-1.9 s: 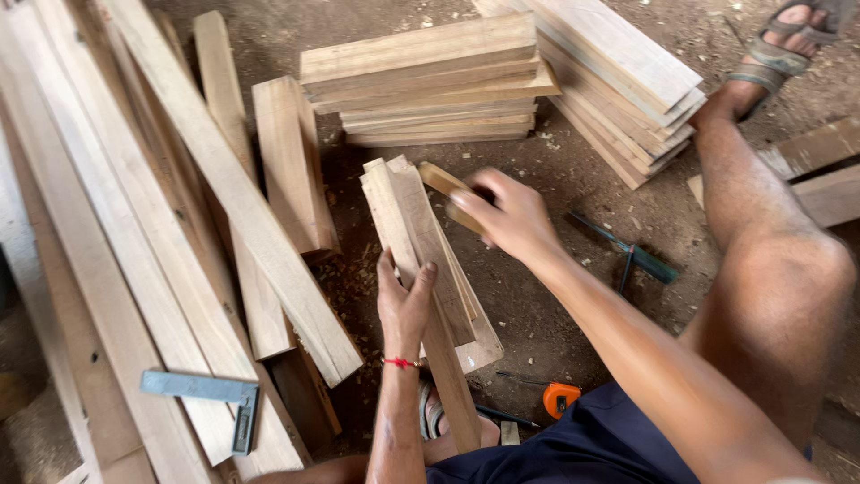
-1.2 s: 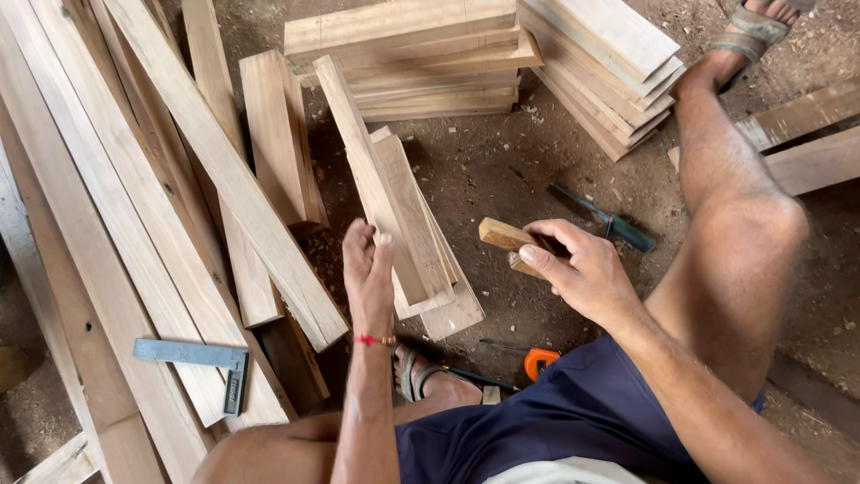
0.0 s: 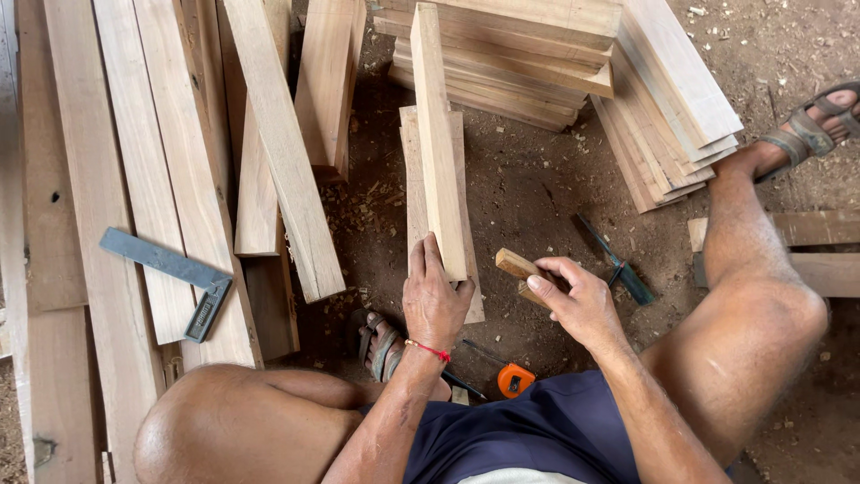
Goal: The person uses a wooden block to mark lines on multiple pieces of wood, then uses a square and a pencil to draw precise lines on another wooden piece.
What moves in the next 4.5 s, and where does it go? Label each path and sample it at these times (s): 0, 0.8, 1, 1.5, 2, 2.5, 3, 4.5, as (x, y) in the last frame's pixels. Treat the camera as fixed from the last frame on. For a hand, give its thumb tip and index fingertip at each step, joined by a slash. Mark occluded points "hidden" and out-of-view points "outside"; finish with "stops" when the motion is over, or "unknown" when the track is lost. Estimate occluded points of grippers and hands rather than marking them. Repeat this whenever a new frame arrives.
wooden marking gauge block: (527, 274) (444, 253) (445, 271) (443, 261) (497, 206) (539, 224) (503, 279) (452, 156)
short tan wooden plank: (438, 145) (434, 137) (437, 149) (434, 139) (425, 163) (454, 223) (448, 252) (459, 263)
left hand: (466, 281)/(423, 235) (465, 279)/(429, 240) (461, 274)/(429, 237) (466, 275)/(429, 237) (430, 291)/(419, 273) (351, 282)/(358, 269) (460, 249)/(434, 224) (467, 263)/(433, 202)
right hand: (530, 280)/(536, 266) (450, 266)/(460, 244) (452, 285)/(463, 261) (449, 264)/(458, 243) (484, 218)/(498, 183) (551, 208)/(525, 167) (482, 305)/(497, 275) (453, 156)/(468, 141)

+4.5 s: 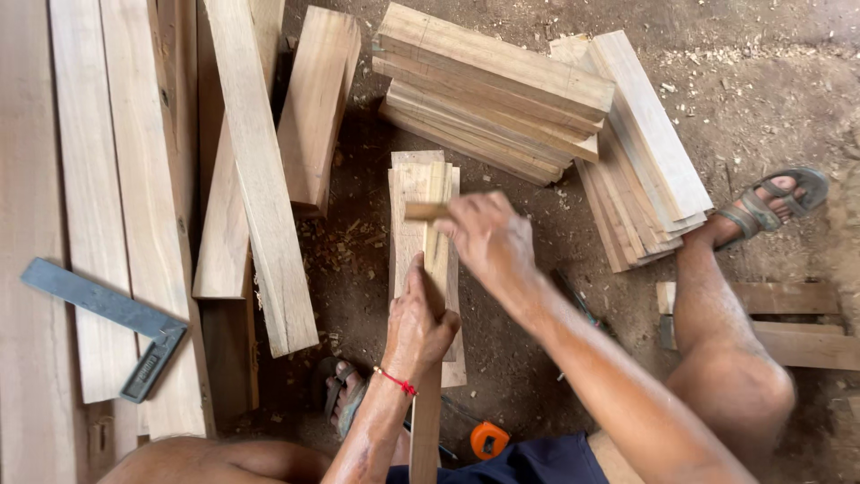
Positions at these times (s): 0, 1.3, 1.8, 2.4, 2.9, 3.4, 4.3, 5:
wooden marking gauge block: (434, 212) (463, 299) (419, 308) (419, 312) (440, 262) (503, 288) (633, 238) (611, 307)
short tan wooden plank: (433, 316) (418, 204) (420, 190) (419, 188) (428, 195) (462, 239) (458, 285) (458, 285)
short pinkish wooden plank: (653, 124) (653, 124) (653, 124) (653, 124) (653, 124) (653, 124) (646, 185) (627, 220)
left hand: (441, 316)/(409, 253) (438, 342)/(399, 299) (436, 312)/(404, 274) (437, 308)/(407, 275) (447, 326)/(412, 280) (421, 341)/(428, 294) (422, 243)/(412, 206) (428, 256)/(422, 216)
right hand: (435, 213)/(449, 199) (467, 310)/(476, 289) (421, 321)/(438, 298) (420, 318)/(437, 295) (416, 278)/(450, 267) (476, 299)/(488, 303) (617, 241)/(646, 229) (612, 281)/(622, 280)

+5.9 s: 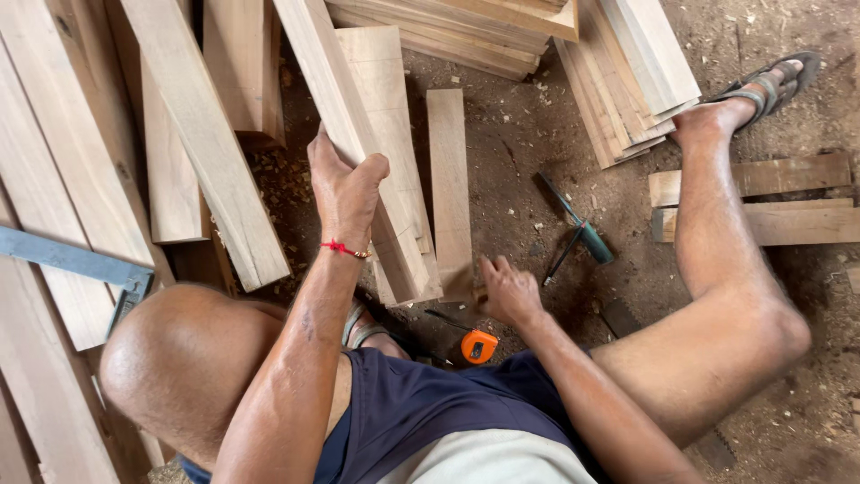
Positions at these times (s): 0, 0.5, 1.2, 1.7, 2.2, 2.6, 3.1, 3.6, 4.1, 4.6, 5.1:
wooden marking gauge block: (482, 292) (494, 271) (509, 243) (392, 11) (359, 36) outside outside (543, 193) (517, 182) (392, 169) (382, 151)
short pinkish wooden plank: (356, 141) (364, 135) (393, 145) (388, 170) (376, 157) (380, 151) (391, 168) (390, 145) (370, 47) (363, 51) (361, 71)
left hand: (383, 165)/(327, 125) (387, 163)/(342, 128) (409, 170)/(355, 116) (400, 124)/(348, 72) (396, 127)/(350, 75) (398, 135)/(351, 75) (400, 135)/(354, 78) (412, 132)/(359, 91) (406, 82)/(361, 64) (423, 201)/(379, 159) (423, 209)/(376, 167)
right hand: (469, 312)/(480, 253) (476, 300)/(479, 242) (491, 245)/(513, 235) (399, 42)/outside (367, 50)/(374, 17) outside outside (547, 196)/(551, 186) (524, 190)/(525, 167) (403, 186)/(411, 160) (387, 167)/(402, 141)

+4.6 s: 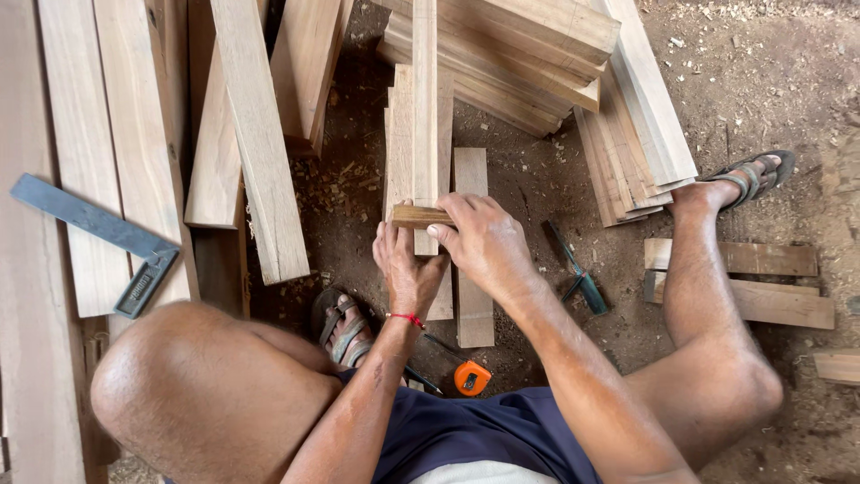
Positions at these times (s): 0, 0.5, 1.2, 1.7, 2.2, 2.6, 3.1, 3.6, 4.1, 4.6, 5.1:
wooden marking gauge block: (425, 216) (421, 199) (431, 186) (457, 178) (589, 183) (512, 183) (471, 116) (449, 95) (446, 92) (502, 297) (477, 233)
short pinkish wooden plank: (425, 114) (428, 132) (426, 128) (445, 148) (518, 160) (448, 221) (434, 250) (431, 253) (428, 253) (426, 210) (423, 168)
left hand: (439, 251)/(408, 205) (438, 258)/(405, 211) (443, 258)/(406, 208) (422, 254)/(400, 206) (417, 225)/(386, 196) (448, 241)/(430, 218) (461, 222)/(417, 168) (438, 207)/(419, 157) (439, 212)/(421, 158) (457, 159)/(412, 127) (445, 304)/(399, 249)
right hand: (432, 233)/(443, 212) (424, 214)/(440, 194) (433, 206)/(441, 162) (471, 151)/(433, 147) (533, 192)/(540, 166) (491, 180)/(493, 183) (481, 136)/(484, 128) (451, 109)/(468, 93) (449, 107)/(463, 93) (505, 293)/(508, 290) (485, 240)/(489, 233)

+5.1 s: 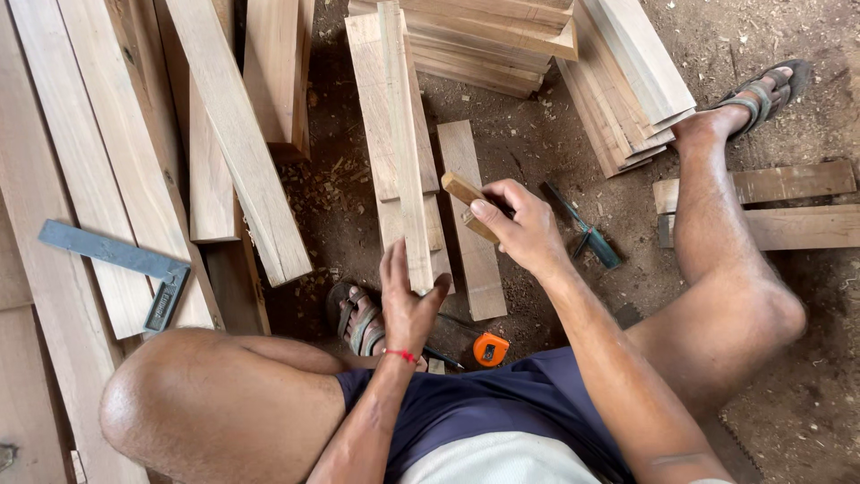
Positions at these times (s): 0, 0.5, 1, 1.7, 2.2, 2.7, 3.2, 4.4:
wooden marking gauge block: (470, 202) (441, 196) (411, 206) (416, 167) (471, 174) (472, 252) (536, 190) (611, 160)
short pinkish wooden plank: (404, 148) (408, 99) (403, 105) (408, 114) (426, 140) (471, 212) stops
short pale wooden plank: (645, 47) (645, 47) (645, 47) (645, 47) (645, 47) (645, 47) (645, 47) (682, 57)
left hand: (451, 277)/(397, 232) (447, 233)/(404, 192) (439, 235)/(396, 190) (448, 248)/(403, 199) (470, 278)/(420, 224) (428, 164)/(384, 122) (437, 203)/(387, 155) (435, 205)/(389, 167)
right hand: (478, 208)/(484, 200) (446, 209)/(459, 192) (413, 212)/(430, 191) (415, 192)/(440, 160) (445, 183)/(448, 184) (461, 263)/(499, 251) (532, 199)/(549, 201) (594, 181)/(624, 175)

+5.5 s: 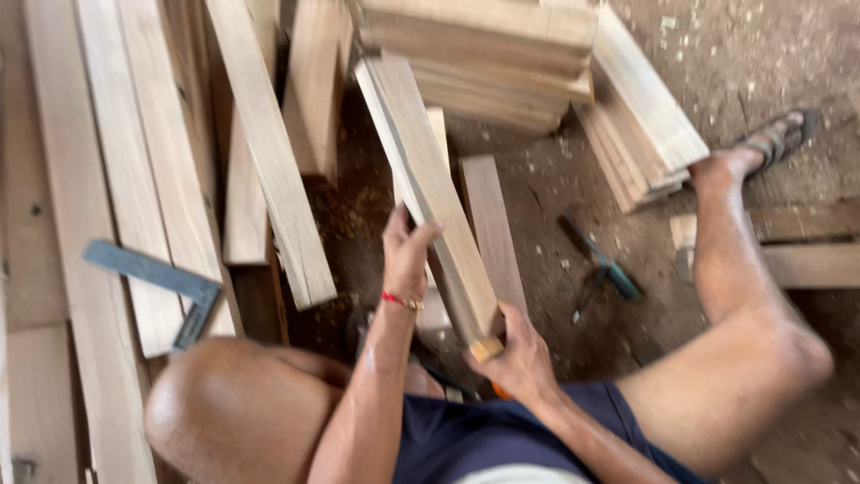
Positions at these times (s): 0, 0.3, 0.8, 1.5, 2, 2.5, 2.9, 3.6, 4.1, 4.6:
wooden marking gauge block: (486, 347) (477, 349) (516, 268) (398, 121) (397, 90) (398, 84) (519, 251) (427, 267) (415, 274) (413, 253)
short pale wooden plank: (430, 202) (412, 204) (425, 225) (417, 236) (417, 225) (421, 224) (421, 201) (411, 198) (405, 202) (397, 203)
left hand: (436, 224)/(406, 197) (423, 227)/(394, 203) (440, 229)/(400, 196) (420, 201)/(390, 161) (423, 198)/(390, 156) (425, 192)/(389, 152) (429, 171)/(390, 125) (446, 316)/(401, 279) stops
right hand: (467, 355)/(497, 304) (451, 361)/(478, 311) (506, 275)/(501, 275) (406, 133)/(418, 118) (400, 103)/(411, 93) (400, 91)/(411, 69) (520, 247)/(522, 249) (436, 279)/(447, 266) (417, 284)/(440, 268) (420, 272)/(438, 253)

